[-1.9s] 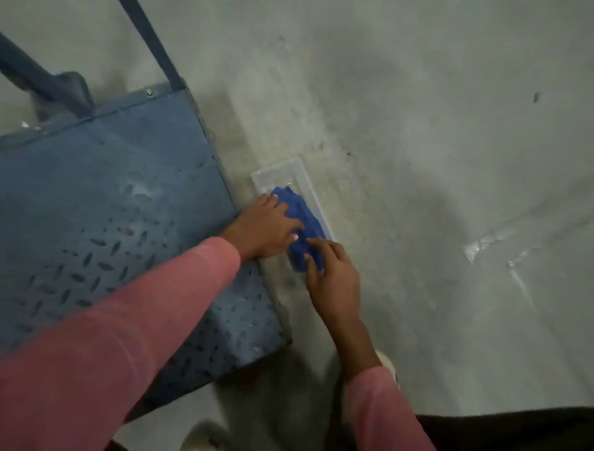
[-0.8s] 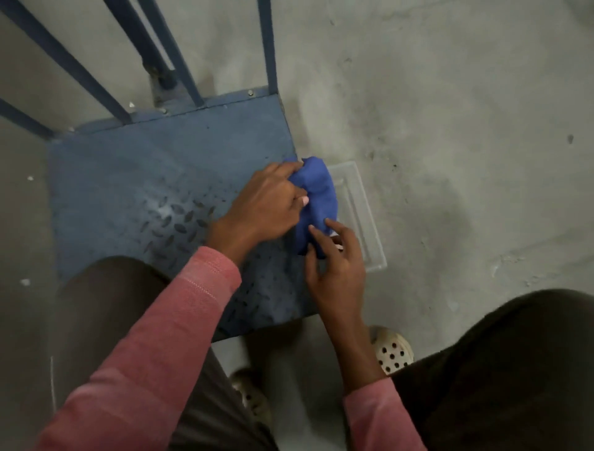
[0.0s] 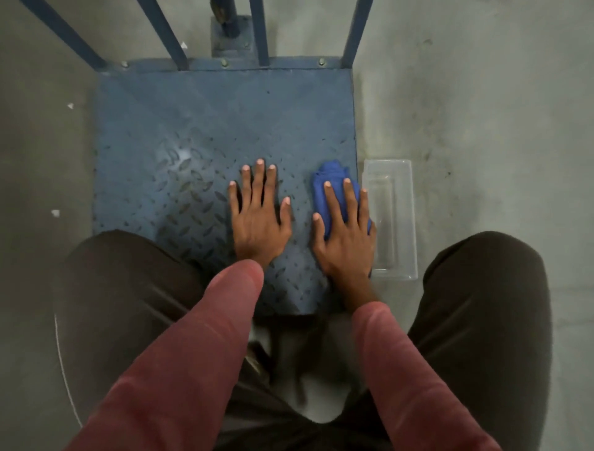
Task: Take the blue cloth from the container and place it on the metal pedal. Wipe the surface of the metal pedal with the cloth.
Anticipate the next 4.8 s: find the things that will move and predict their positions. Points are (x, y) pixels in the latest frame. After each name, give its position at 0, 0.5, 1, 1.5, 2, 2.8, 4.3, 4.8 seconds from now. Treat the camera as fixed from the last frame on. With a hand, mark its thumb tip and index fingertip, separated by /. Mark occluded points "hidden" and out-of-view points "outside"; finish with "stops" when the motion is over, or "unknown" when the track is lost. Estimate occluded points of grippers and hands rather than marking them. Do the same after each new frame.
blue cloth: (338, 203) (329, 148) (345, 196) (336, 166) (340, 182) (317, 276) (327, 170) (323, 181)
left hand: (284, 199)/(266, 166) (282, 197)/(266, 166) (275, 193)/(264, 165) (279, 193)/(265, 166) (276, 191)/(265, 164) (263, 205)/(263, 178) (256, 213)/(249, 185) (254, 211)/(245, 183)
right hand: (320, 217)/(336, 186) (312, 160)/(320, 131) (327, 206)/(340, 176) (320, 179)/(329, 149) (324, 190)/(334, 162) (291, 288)/(288, 256) (307, 180)/(301, 151) (306, 191)/(300, 161)

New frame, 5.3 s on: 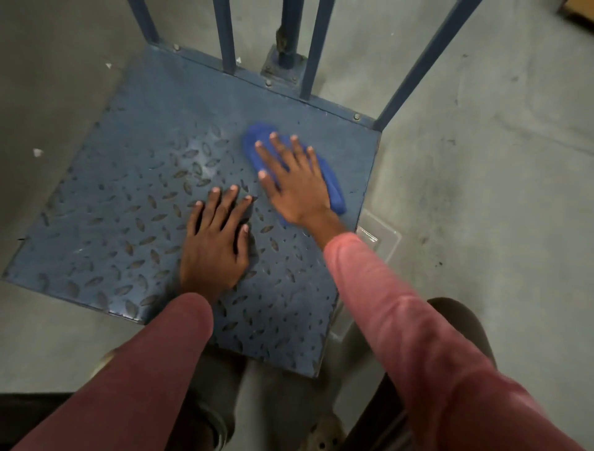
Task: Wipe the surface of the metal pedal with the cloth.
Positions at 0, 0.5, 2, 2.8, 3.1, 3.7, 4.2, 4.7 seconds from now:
blue cloth: (291, 172) (315, 170) (351, 184) (342, 157) (345, 155) (299, 146) (330, 152) (343, 192)
right hand: (263, 175)/(262, 146) (292, 170)/(292, 142) (331, 170)/(341, 151) (321, 139)/(323, 122) (323, 138)/(331, 118) (275, 142)/(272, 119) (301, 138)/(314, 114) (323, 187)/(334, 161)

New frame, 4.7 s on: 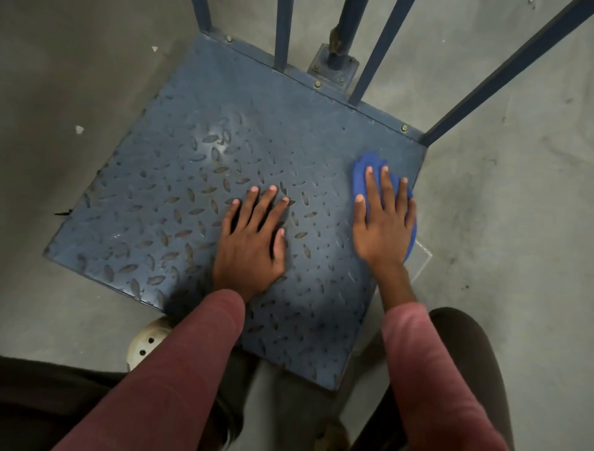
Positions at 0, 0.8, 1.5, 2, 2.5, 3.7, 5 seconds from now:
blue cloth: (382, 206) (369, 182) (372, 174) (299, 325) (337, 243) (332, 298) (277, 284)
left hand: (279, 228)/(280, 194) (278, 228)/(281, 195) (279, 233)/(282, 197) (248, 249)/(255, 211) (236, 242)/(244, 210) (236, 247)/(241, 210) (210, 229)/(218, 192)
right hand: (363, 198)/(376, 173) (342, 170)/(353, 144) (340, 158)/(355, 132) (268, 298)/(296, 273) (311, 221)/(333, 198) (315, 265)/(347, 250) (250, 262)/(276, 235)

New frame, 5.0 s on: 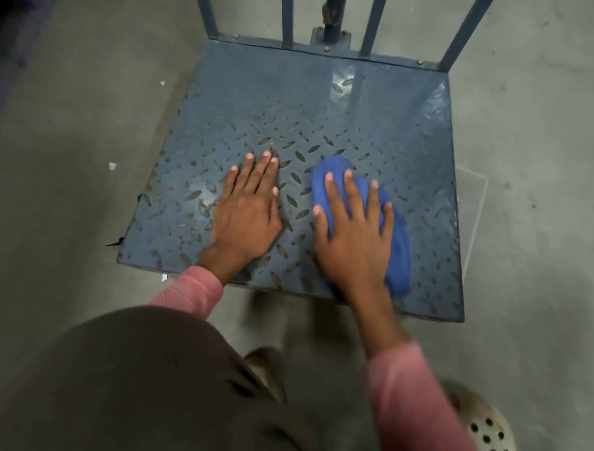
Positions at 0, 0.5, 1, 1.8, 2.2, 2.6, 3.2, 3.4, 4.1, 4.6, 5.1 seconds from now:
blue cloth: (357, 226) (355, 159) (412, 262) (380, 176) (360, 217) (359, 94) (335, 98) (329, 96) (350, 194) (362, 165) (357, 211)
left hand: (274, 190)/(269, 159) (275, 190)/(269, 158) (275, 189)/(269, 159) (281, 158)/(276, 127) (284, 117)/(277, 87) (290, 102)/(278, 72) (280, 96)/(272, 71) (280, 96)/(272, 72) (274, 177)/(261, 146) (277, 185)/(267, 148) (272, 223)/(256, 190)
right hand: (324, 211)/(340, 178) (324, 148)/(337, 121) (380, 235)/(406, 209) (350, 159)/(365, 133) (324, 208)/(332, 176) (330, 78)/(340, 56) (310, 78)/(315, 57) (302, 81)/(307, 61) (318, 178)/(325, 152) (329, 148)/(338, 124) (320, 214)/(321, 181)

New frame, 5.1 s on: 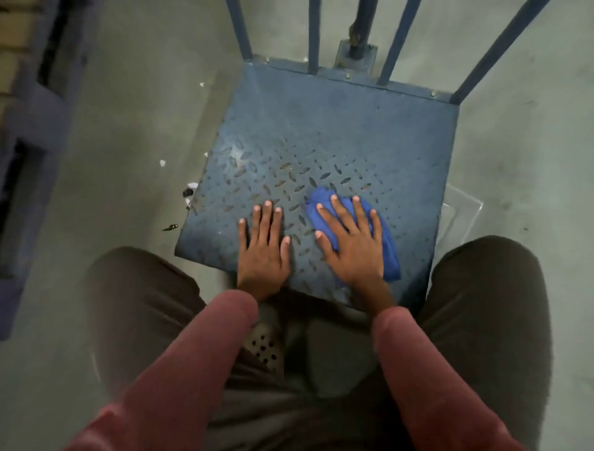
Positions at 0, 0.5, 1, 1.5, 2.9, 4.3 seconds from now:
blue cloth: (352, 234) (358, 234) (367, 200) (339, 199) (349, 251) (325, 263)
left hand: (285, 237)/(276, 209) (284, 237)/(273, 206) (284, 235)/(273, 205) (284, 235)/(273, 205) (284, 236)/(272, 205) (272, 234)/(268, 202)
right hand: (322, 234)/(327, 207) (329, 237)/(333, 208) (339, 197)/(344, 172) (311, 200)/(310, 173) (318, 250)/(327, 220) (299, 248)/(318, 224)

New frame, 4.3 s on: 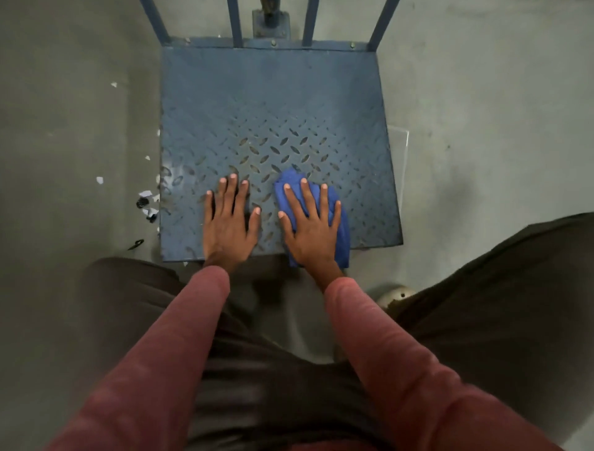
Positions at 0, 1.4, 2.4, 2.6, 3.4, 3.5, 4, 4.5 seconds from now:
blue cloth: (312, 219) (276, 202) (284, 201) (345, 187) (278, 214) (288, 192) (279, 231) (374, 211)
left hand: (255, 208)/(240, 180) (224, 205)/(214, 176) stops
right hand: (285, 214)/(295, 187) (253, 215)/(248, 186) (259, 199)/(262, 171) (326, 173)/(342, 151) (251, 216)/(256, 187) (265, 193)/(268, 164) (252, 230)/(264, 201) (360, 193)/(387, 184)

